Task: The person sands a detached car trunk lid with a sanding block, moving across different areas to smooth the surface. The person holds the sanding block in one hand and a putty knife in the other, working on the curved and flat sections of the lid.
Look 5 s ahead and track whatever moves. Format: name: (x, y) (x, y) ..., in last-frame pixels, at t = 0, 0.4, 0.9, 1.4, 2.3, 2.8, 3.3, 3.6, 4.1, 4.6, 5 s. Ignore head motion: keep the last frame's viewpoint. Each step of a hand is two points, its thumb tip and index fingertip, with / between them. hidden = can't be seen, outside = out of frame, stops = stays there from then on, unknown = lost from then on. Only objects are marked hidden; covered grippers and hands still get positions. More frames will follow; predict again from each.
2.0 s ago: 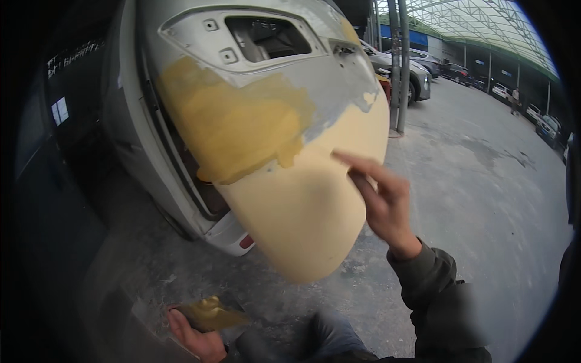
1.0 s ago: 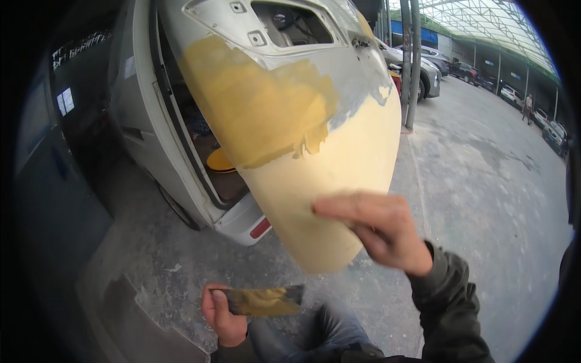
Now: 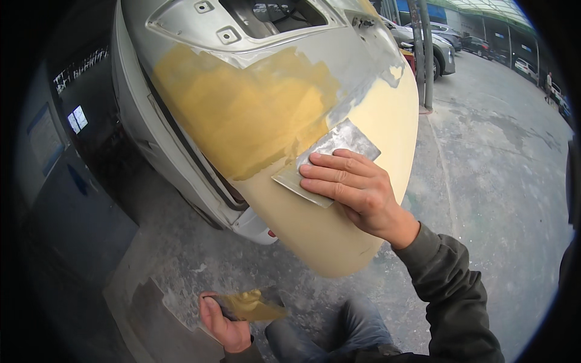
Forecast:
grey metal filler spreader: (327, 162) (324, 325) (307, 161) (310, 186) (307, 148) (318, 157) (285, 157) (293, 178) (264, 306) (270, 157) (282, 185)
metal putty blade coated with yellow filler: (247, 306) (271, 308) (247, 303) (250, 285) (226, 283) (235, 286) (233, 290) (236, 285) (249, 294) (225, 290) (230, 285)
left hand: (201, 298)/(217, 300) (226, 299)/(242, 297) (201, 292)/(217, 293) (210, 270)/(223, 271) (190, 273)/(204, 272) (198, 273)/(211, 277) (195, 277)/(210, 282) (200, 273)/(215, 277) (213, 280)/(228, 278) (186, 274)/(203, 277) (197, 270)/(206, 267)
right hand: (326, 191)/(306, 182) (352, 309)/(318, 312) (295, 191)/(285, 165) (304, 221)/(284, 205) (306, 172)/(286, 161) (316, 186)/(298, 175) (288, 182)/(262, 169) (291, 203)/(270, 193) (278, 308)/(247, 295) (271, 183)/(246, 165) (273, 214)/(254, 199)

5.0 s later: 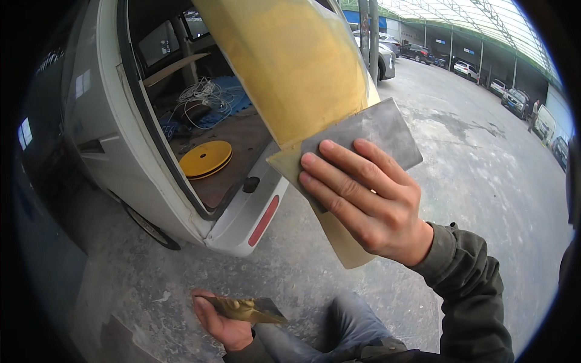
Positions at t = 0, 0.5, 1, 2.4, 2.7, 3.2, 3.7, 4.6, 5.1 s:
grey metal filler spreader: (347, 154) (357, 147) (357, 159) (354, 237) (357, 221) (324, 65) (324, 64) (310, 53) (295, 37)
metal putty blade coated with yellow filler: (244, 309) (246, 319) (249, 321) (268, 289) (269, 286) (263, 302) (267, 298) (273, 293) (266, 294)
left hand: (195, 300)/(205, 293) (191, 309)/(209, 308) (198, 312)/(208, 304) (207, 286)/(227, 281) (206, 285)/(221, 281) (209, 300)/(225, 302) (214, 295)/(228, 298) (219, 289)/(233, 293) (214, 291)/(230, 293)
right hand: (329, 194)/(309, 177) (348, 185)/(330, 163) (346, 195)/(328, 175) (356, 291)/(329, 301) (363, 278)/(342, 283) (350, 140)/(324, 145) (354, 136)/(331, 141) (344, 128)/(322, 129) (336, 109)/(312, 112)

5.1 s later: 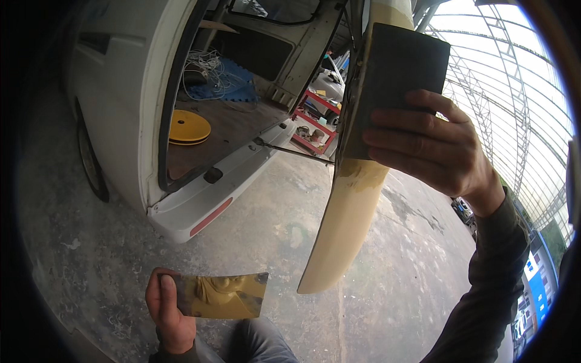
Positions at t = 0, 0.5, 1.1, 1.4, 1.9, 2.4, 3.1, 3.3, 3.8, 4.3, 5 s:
grey metal filler spreader: (398, 93) (396, 84) (404, 66) (410, 59) (422, 58) (409, 73) (391, 118) (395, 122) (449, 163) (364, 313) (384, 158)
metal putty blade coated with yellow filler: (220, 296) (217, 296) (213, 294) (211, 294) (201, 295) (206, 300) (209, 302) (205, 301) (216, 310) (223, 308) (182, 324)
left hand: (160, 274)/(176, 282) (159, 273)/(173, 284) (157, 271)/(169, 284) (154, 271)/(167, 284) (146, 275)/(158, 284) (149, 278)/(162, 284) (152, 279)/(166, 288) (147, 277)/(162, 285) (158, 284)/(174, 294) (147, 291)/(171, 292) (120, 301)/(137, 301)
right hand: (385, 157)/(374, 150) (386, 151)/(375, 143) (393, 129)/(386, 119) (400, 120)/(393, 110) (413, 115)/(408, 103) (396, 134)/(387, 124) (371, 180)/(362, 176) (373, 185)/(366, 178) (420, 218)/(414, 207) (361, 323)/(344, 319) (346, 106)/(362, 101)

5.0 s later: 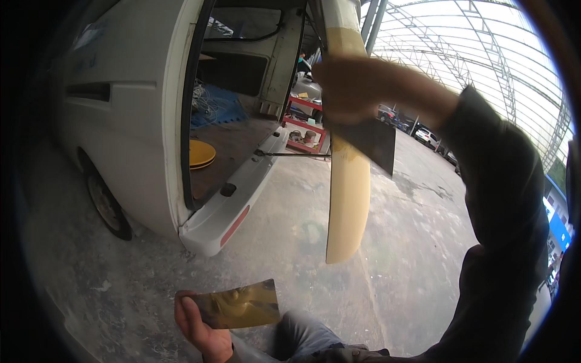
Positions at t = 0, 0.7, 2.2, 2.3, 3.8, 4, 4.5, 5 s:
grey metal filler spreader: (365, 136) (384, 94) (373, 264) (375, 262) (363, 279) (367, 233) (352, 255) (360, 224)
metal putty blade coated with yellow filler: (238, 306) (246, 308) (361, 271) (360, 271) (304, 307) (295, 308) (268, 306) (262, 307)
left hand: (180, 299)/(194, 297) (188, 299)/(203, 301) (361, 281)/(347, 268) (362, 280)/(347, 268) (264, 299)/(277, 301) (255, 297)/(267, 298) (232, 293)/(246, 293) (227, 295)/(238, 288)
right hand: (327, 106)/(339, 98) (368, 68)/(362, 59) (375, 254)/(372, 258) (377, 252)/(373, 257) (368, 269)/(364, 268) (367, 241)/(367, 231) (350, 264)/(351, 247) (360, 230)/(360, 219)

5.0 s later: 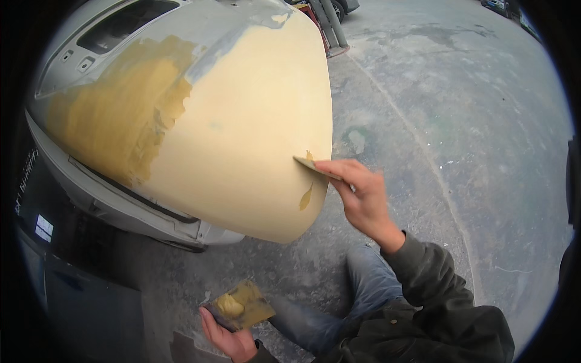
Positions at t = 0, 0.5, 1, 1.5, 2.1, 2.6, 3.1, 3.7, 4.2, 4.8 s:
grey metal filler spreader: (322, 170) (325, 207) (307, 271) (285, 281) (351, 246) (364, 245) (344, 260) (245, 180) (220, 192) (210, 212)
metal putty blade coated with yellow filler: (240, 307) (239, 303) (246, 289) (243, 286) (228, 300) (239, 316) (159, 297) (132, 338) (128, 307) (130, 283)
left hand: (196, 312)/(209, 300) (199, 317)/(209, 304) (209, 309)/(222, 299) (208, 308)/(223, 299) (195, 321)/(199, 304) (205, 308)/(202, 297) (126, 251)/(145, 268) (98, 284)/(112, 301) (104, 262)/(112, 276) (113, 239)/(119, 250)
right hand: (329, 177)/(318, 163) (339, 223)/(322, 207) (329, 272)/(305, 270) (298, 315)/(267, 312) (363, 231)/(355, 227) (381, 230)/(372, 222) (352, 257)/(349, 245) (239, 209)/(211, 172) (214, 214)/(196, 182) (196, 228)/(182, 205)

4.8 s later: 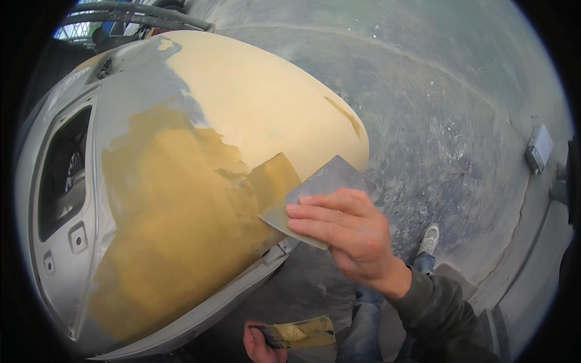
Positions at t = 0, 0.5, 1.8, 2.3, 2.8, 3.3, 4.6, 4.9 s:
grey metal filler spreader: (319, 201) (316, 232) (327, 177) (316, 237) (348, 299) (304, 146) (343, 140) (345, 161)
metal putty blade coated with yellow filler: (298, 333) (273, 330) (261, 325) (256, 322) (287, 307) (268, 317) (274, 309) (267, 308)
left hand: (250, 326)/(263, 326) (229, 320)/(242, 318) (220, 315)/(234, 310) (215, 312)/(230, 308) (237, 304)/(247, 301) (220, 310)/(239, 312) (232, 301)/(241, 297) (218, 298)/(236, 299)
right hand: (321, 225)/(296, 222) (305, 255)/(290, 249) (329, 195)/(306, 192) (320, 246)/(309, 240) (350, 294)/(334, 287) (314, 162)/(285, 155) (357, 153)/(340, 140) (344, 177)/(324, 174)

